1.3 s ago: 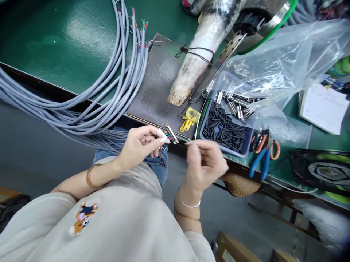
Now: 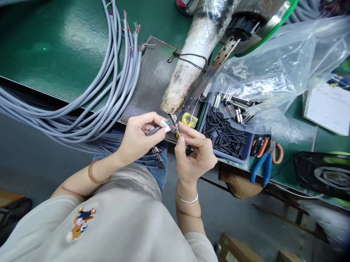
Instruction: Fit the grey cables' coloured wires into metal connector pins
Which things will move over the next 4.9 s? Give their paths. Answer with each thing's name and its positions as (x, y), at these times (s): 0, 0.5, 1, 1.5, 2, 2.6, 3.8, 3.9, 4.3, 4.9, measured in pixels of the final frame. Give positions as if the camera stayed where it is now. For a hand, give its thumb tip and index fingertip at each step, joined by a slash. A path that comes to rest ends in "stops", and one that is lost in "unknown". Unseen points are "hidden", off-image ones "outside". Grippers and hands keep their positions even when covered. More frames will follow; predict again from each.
grey cable with metal connector: (170, 124) (171, 122) (172, 122) (174, 130) (165, 144) (180, 165) (172, 140) (171, 140) (172, 142) (174, 151)
thin solder wire: (194, 112) (193, 112) (193, 107) (193, 112) (206, 140) (219, 127) (196, 126) (195, 127) (196, 128) (198, 123)
left hand: (170, 129)/(166, 131) (172, 127)/(166, 128) (172, 127)/(169, 129) (167, 141)/(175, 136) (157, 153)/(163, 140) (167, 172)/(171, 171) (164, 145)/(161, 146) (164, 145)/(161, 146) (166, 152)/(162, 151) (165, 161)/(174, 160)
right hand: (178, 138)/(179, 144) (178, 135)/(179, 140) (177, 133)/(178, 136) (179, 139)/(181, 142) (209, 168)/(203, 162) (232, 147)/(222, 145) (182, 151)/(178, 151) (181, 151)/(176, 152) (174, 150)/(171, 156) (180, 148)/(178, 139)

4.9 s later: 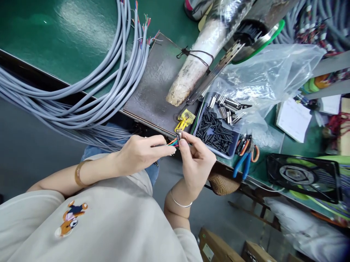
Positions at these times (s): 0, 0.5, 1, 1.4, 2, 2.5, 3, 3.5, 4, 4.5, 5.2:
grey cable with metal connector: (174, 142) (171, 136) (169, 126) (172, 116) (175, 113) (174, 114) (175, 114) (171, 119) (172, 118) (176, 112) (174, 115)
thin solder wire: (198, 117) (196, 113) (192, 113) (195, 108) (199, 103) (195, 104) (195, 102) (192, 108) (198, 106) (196, 102) (196, 103)
left hand: (166, 151)/(174, 150) (167, 143)/(167, 146) (169, 131)/(162, 133) (172, 121)/(164, 122) (170, 117)/(169, 120) (168, 117)/(167, 120) (170, 118)/(168, 121) (168, 124)/(165, 127) (170, 122)/(165, 123) (170, 116)/(169, 120) (169, 119)/(168, 122)
right hand: (180, 139)/(178, 132) (176, 138)/(175, 131) (180, 139)/(183, 139) (177, 131)/(178, 135) (178, 125)/(180, 126) (177, 123)/(178, 128) (176, 125)/(177, 130) (175, 129)/(175, 133) (182, 131)/(186, 129) (178, 124)/(180, 125) (175, 127)/(178, 132)

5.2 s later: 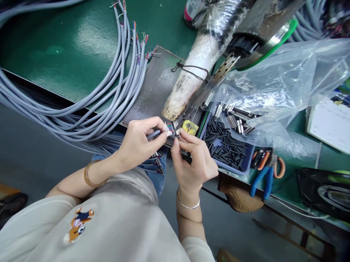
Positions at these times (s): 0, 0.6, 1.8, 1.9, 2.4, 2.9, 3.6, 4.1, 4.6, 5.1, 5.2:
grey cable with metal connector: (172, 129) (173, 127) (170, 133) (170, 134) (172, 128) (171, 129) (170, 137) (168, 151) (165, 160) (167, 154) (167, 154)
thin solder wire: (194, 116) (194, 115) (203, 135) (204, 137) (197, 116) (194, 116) (195, 117) (224, 163) (210, 134) (200, 126) (200, 127)
left hand: (166, 133)/(166, 136) (167, 130)/(166, 134) (168, 138)/(163, 139) (168, 138)/(163, 139) (169, 132)/(166, 132) (167, 133)/(166, 134) (166, 141)/(167, 143) (162, 156)/(154, 146) (160, 164)/(160, 158) (162, 167)/(163, 160) (161, 167)/(161, 160)

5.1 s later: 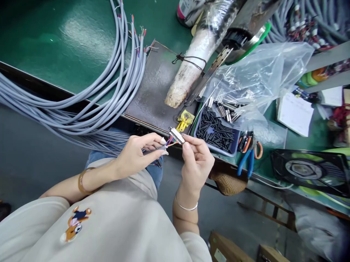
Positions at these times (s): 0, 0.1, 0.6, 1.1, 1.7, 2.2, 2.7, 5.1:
grey cable with metal connector: (171, 140) (170, 141) (168, 135) (170, 131) (174, 127) (177, 121) (176, 121) (166, 146)
thin solder wire: (200, 113) (199, 113) (197, 113) (195, 110) (199, 107) (205, 99) (206, 98) (210, 139)
left hand: (167, 152)/(166, 147) (166, 153)/(165, 147) (171, 138)/(164, 137) (169, 132)/(165, 133) (175, 127)/(168, 127) (179, 120)/(172, 119) (178, 122)/(172, 121) (162, 150)/(165, 146)
right hand: (183, 142)/(181, 136) (182, 143)/(181, 137) (174, 145)/(174, 137) (173, 142)/(174, 134) (179, 137)/(182, 137) (179, 130)/(180, 131) (179, 132)/(180, 133) (205, 172)/(199, 163)

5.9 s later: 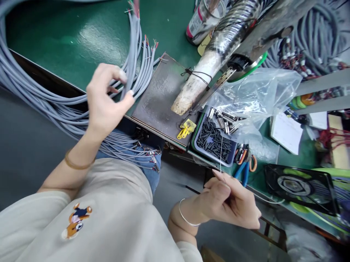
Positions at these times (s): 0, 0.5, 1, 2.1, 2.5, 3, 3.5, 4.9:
grey cable with coloured wire ends: (130, 73) (111, 77) (167, 146) (169, 149) (169, 146) (168, 142) stops
thin solder wire: (221, 150) (228, 152) (213, 146) (204, 124) stops
left hand: (138, 91)/(129, 82) (126, 75)/(106, 62) (173, 152)/(169, 147) (175, 158)/(169, 152) (174, 152)/(171, 148) (174, 145)/(173, 136) (172, 145)/(168, 141) (171, 146)/(170, 146)

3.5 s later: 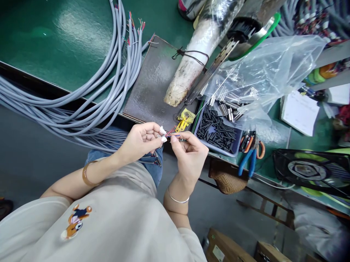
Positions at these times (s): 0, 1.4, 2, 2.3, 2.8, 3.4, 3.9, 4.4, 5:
left hand: (168, 141)/(164, 136) (168, 142)/(167, 142) (167, 141)/(168, 145) (167, 142)/(171, 144) (173, 143)/(165, 138) (170, 144)/(163, 138) (168, 143)/(164, 140) (169, 145)/(164, 143) (173, 147)/(166, 142)
right hand: (171, 137)/(169, 138) (173, 137)/(172, 139) (173, 138)/(173, 140) (174, 138)/(173, 141) (172, 138)/(172, 141) (172, 137)/(172, 138) (173, 138)/(172, 140) (173, 139)/(172, 142) (171, 142)/(170, 145)

